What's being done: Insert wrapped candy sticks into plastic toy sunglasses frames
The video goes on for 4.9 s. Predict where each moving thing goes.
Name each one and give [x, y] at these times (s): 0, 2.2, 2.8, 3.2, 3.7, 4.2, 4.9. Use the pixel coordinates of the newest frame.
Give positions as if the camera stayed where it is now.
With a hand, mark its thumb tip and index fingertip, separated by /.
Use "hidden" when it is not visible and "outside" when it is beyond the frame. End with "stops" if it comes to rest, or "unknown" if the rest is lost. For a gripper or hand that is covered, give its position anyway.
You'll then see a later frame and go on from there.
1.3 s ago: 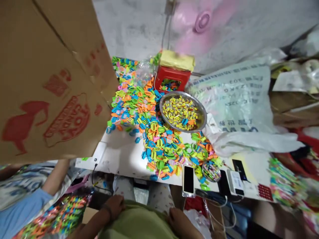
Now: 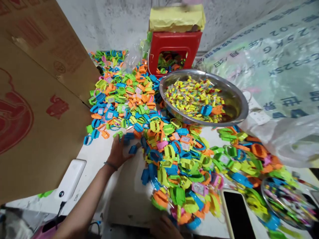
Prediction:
green plastic toy with candy stick: hidden hidden hidden hidden hidden [103, 184] [81, 197]
blue plastic toy frame: hidden [191, 225] [191, 225] [191, 225] [193, 235] outside outside

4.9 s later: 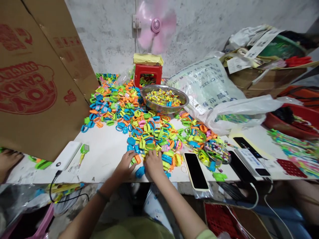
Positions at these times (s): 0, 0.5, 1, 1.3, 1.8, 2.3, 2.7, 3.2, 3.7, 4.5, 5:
green plastic toy frame: hidden [126, 159] [128, 161] [131, 166] [134, 169] [136, 179] [136, 178] [134, 171] [128, 171] [126, 170] [124, 179]
yellow wrapped candy stick: hidden [142, 155] [142, 173] [143, 176] [145, 178] [147, 183] [148, 182] [145, 184] [139, 177] [138, 177] [136, 187]
left hand: [135, 162]/[137, 154] [130, 162]/[128, 153] [137, 175]/[138, 159] [138, 179]/[141, 160] [134, 182]/[142, 179] [140, 190]/[140, 200] [139, 190]/[141, 198] [133, 178]/[136, 171] [137, 183]/[137, 166] [137, 187]/[138, 172] [131, 183]/[133, 177]
right hand: [148, 157]/[146, 157] [145, 155]/[145, 154] [140, 174]/[138, 175] [143, 179]/[139, 180] [142, 181]/[142, 184] [143, 189]/[144, 192] [141, 187]/[145, 192] [141, 185]/[139, 186] [146, 182]/[143, 179] [146, 181]/[142, 181] [136, 190]/[137, 187]

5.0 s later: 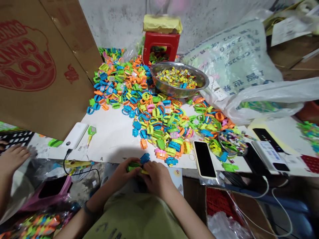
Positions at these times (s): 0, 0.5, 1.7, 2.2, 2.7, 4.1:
green plastic toy frame: [134, 167] [87, 143] stops
blue plastic toy frame: [145, 158] [145, 158] [142, 163] [141, 168] [98, 138] [98, 138]
orange plastic toy frame: [144, 144] [144, 144] [144, 144] [144, 144] [144, 144] [139, 157]
yellow wrapped candy stick: [144, 172] [95, 134] stops
yellow wrapped candy stick: hidden hidden [154, 164] [148, 172] [101, 131] [98, 129]
left hand: [139, 166]/[140, 160] [131, 150]/[131, 147] [146, 168]/[144, 155] [144, 170]/[143, 162] [117, 144]/[118, 137] [147, 166]/[142, 153]
right hand: [143, 172]/[144, 169] [150, 142]/[151, 141] [155, 167]/[154, 165] [150, 173]/[148, 173] [154, 142]/[153, 142] [157, 167]/[150, 161]

